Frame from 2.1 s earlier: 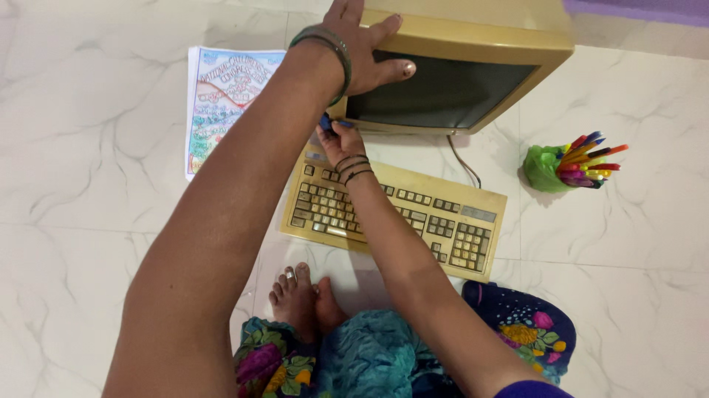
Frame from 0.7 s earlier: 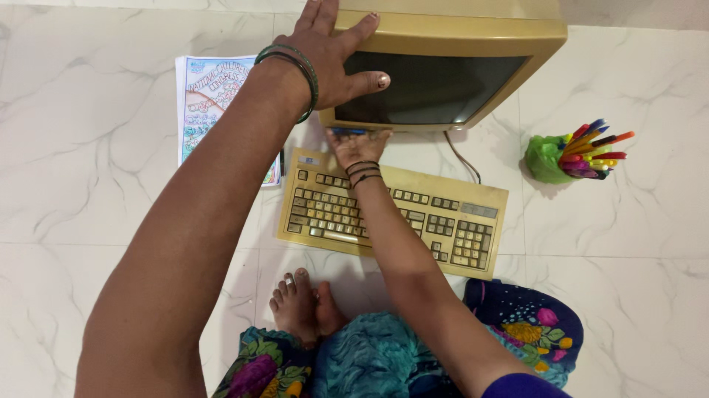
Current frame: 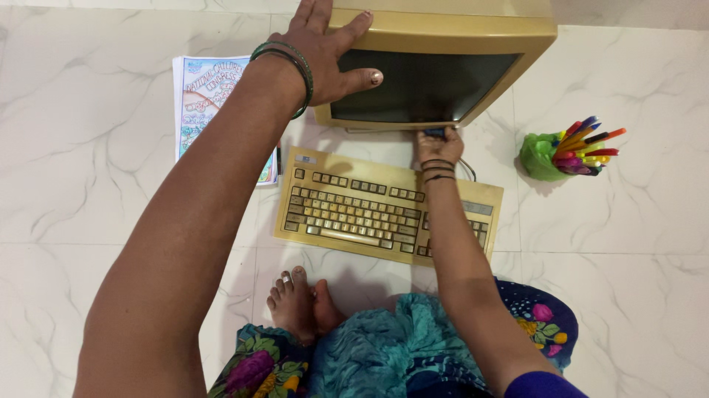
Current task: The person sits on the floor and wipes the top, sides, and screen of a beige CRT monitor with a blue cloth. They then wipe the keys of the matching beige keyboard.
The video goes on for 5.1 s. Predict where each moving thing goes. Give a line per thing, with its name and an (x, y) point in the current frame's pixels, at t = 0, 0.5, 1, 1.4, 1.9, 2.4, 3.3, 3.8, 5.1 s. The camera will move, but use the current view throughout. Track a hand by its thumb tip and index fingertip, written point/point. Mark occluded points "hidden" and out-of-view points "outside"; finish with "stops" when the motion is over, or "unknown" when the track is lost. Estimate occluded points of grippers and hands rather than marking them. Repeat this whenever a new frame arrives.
blue cloth: (435, 133) (426, 135) (406, 135) (388, 135) (420, 139) (448, 143) (464, 133) (475, 127) outside
left hand: (377, 80)/(364, 14) (373, 89)/(362, 14) (373, 98)/(365, 15) (368, 102)/(362, 17) (370, 103)/(364, 15) (367, 103)/(361, 15) (366, 112)/(364, 20) (362, 115)/(361, 19) (362, 118)/(366, 24)
right hand: (449, 127)/(444, 120) (426, 139)/(431, 129) (398, 133)/(418, 119) (366, 151)/(381, 125) (337, 144)/(339, 129) (457, 141)/(458, 134) (537, 25)/(499, 27) (511, 103)/(476, 96) outside

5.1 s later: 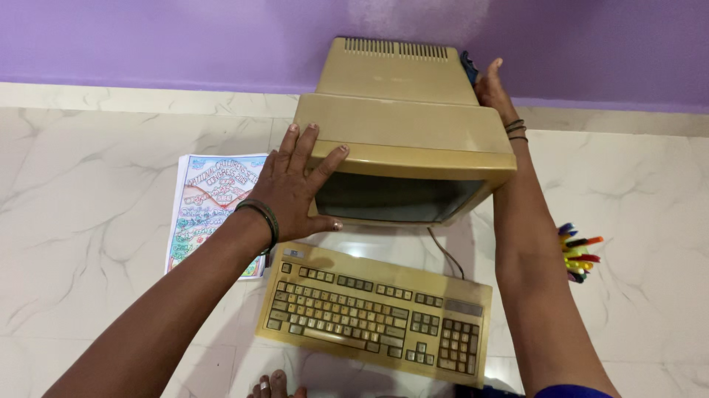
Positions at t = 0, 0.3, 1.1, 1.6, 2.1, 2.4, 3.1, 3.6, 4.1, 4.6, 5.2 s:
blue cloth: (470, 67) (477, 83) (496, 124) (425, 108) (324, 106) (334, 127) (477, 153) (469, 164) (485, 147) (334, 70) (314, 81)
left hand: (338, 228)/(343, 148) (338, 227)/(344, 148) (335, 230)/(342, 153) (334, 228)/(345, 152) (330, 219)/(323, 142) (323, 211)/(306, 133) (318, 220)/(320, 140) (441, 202)/(433, 136) (488, 186)/(474, 143) (355, 95)/(327, 80) (299, 90)/(321, 111)
right hand: (496, 60)/(468, 90) (483, 117)/(458, 124) (494, 125)/(483, 120) (425, 122)/(426, 111) (324, 125)/(310, 107) (323, 166)/(316, 134) (447, 174)/(461, 139) (507, 279)/(516, 259) (508, 303)/(506, 294) (505, 298)/(503, 291) (503, 296)/(499, 291)

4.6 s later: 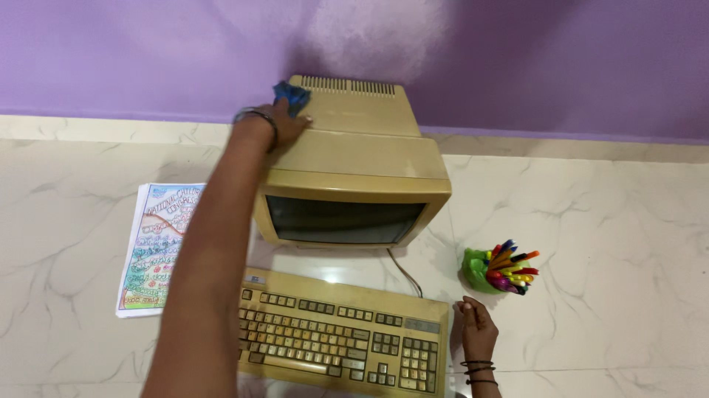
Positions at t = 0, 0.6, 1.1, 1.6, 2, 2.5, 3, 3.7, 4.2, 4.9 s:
blue cloth: (291, 97) (275, 107) hidden hidden hidden (271, 248) (246, 140) (288, 182) (311, 141) (415, 142)
left hand: (312, 120)/(287, 106) (261, 115)/(285, 134) (259, 184)/(267, 187) (249, 154)/(257, 143) (263, 192)/(274, 199) (259, 221)/(278, 230) (231, 156)/(249, 143) (245, 147)/(231, 114) (269, 150)/(248, 116) (300, 193)/(275, 143)
right hand: (468, 305)/(466, 299) (466, 303)/(462, 299) (461, 302)/(458, 297) (459, 301)/(457, 296) (454, 300)/(453, 296) (454, 300)/(453, 295) (450, 302)/(450, 296) (292, 212)/(295, 175) (281, 158)/(289, 132) (393, 148)/(419, 127)

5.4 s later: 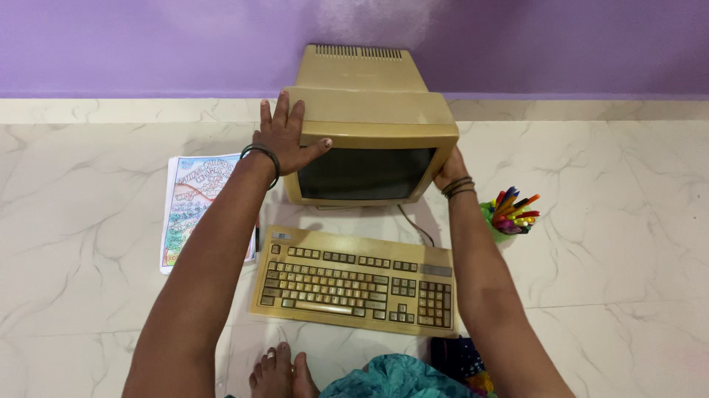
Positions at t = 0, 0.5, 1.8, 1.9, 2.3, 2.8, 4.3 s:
blue cloth: (415, 160) (409, 206) (415, 199) (406, 200) (341, 203) (301, 197) (377, 134)
left hand: (329, 146)/(300, 102) (331, 148)/(300, 104) (330, 142)/(301, 105) (330, 143)/(301, 104) (330, 139)/(303, 103) (322, 127)/(304, 104) (306, 119)/(302, 111)
right hand: (446, 132)/(427, 130) (429, 179)/(411, 175) (415, 199)/(416, 198) (411, 197)/(409, 199) (346, 202)/(350, 201) (303, 196)/(308, 196) (371, 153)/(367, 151)

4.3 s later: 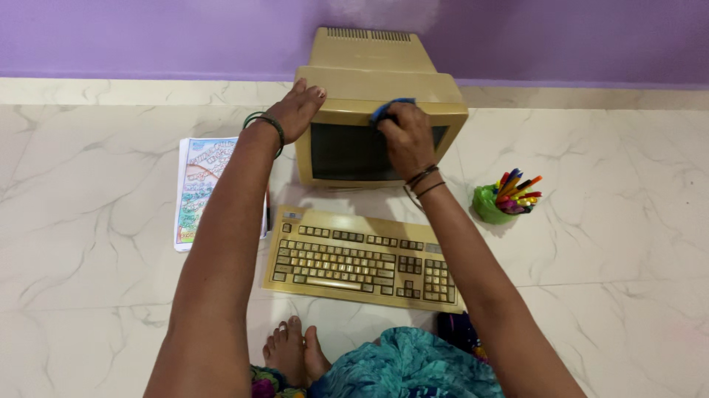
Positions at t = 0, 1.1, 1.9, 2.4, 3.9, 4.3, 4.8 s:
blue cloth: (391, 108) (429, 166) (424, 160) (421, 156) (347, 132) (329, 148) (331, 175)
left hand: (322, 93)/(316, 87) (333, 134)/(314, 88) (335, 138)/(315, 87) (333, 137)/(314, 88) (333, 114)/(315, 85) stops
right hand: (384, 127)/(381, 125) (425, 171)/(431, 170) (411, 164)/(430, 158) (408, 172)/(430, 155) (318, 158)/(327, 128) (316, 181)/(313, 152) (325, 203)/(322, 183)

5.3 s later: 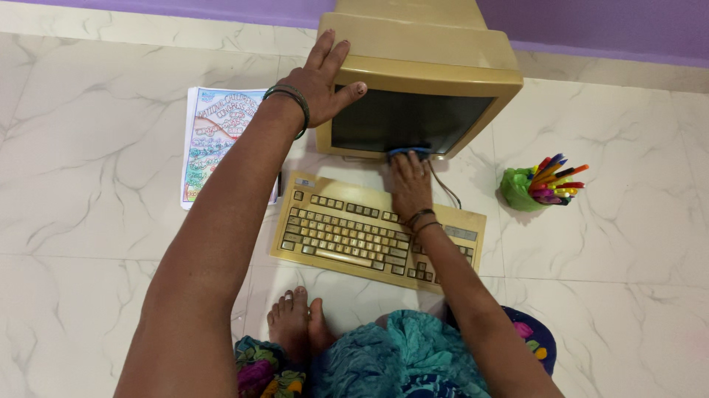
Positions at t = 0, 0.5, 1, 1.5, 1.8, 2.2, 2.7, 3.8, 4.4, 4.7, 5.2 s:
blue cloth: (409, 153) (400, 142) (379, 135) (420, 130) (352, 118) (420, 116) (380, 101) (474, 105) (431, 147) (430, 147) (475, 103)
right hand: (400, 186)/(394, 157) (381, 171)/(383, 145) (369, 175)/(367, 147) (409, 158)/(399, 135) (349, 155)/(340, 129) (404, 146)/(406, 118) (360, 140)/(358, 105) (427, 121)/(476, 105) (402, 149)/(443, 143) (411, 146)/(436, 141) (425, 112)/(474, 99)

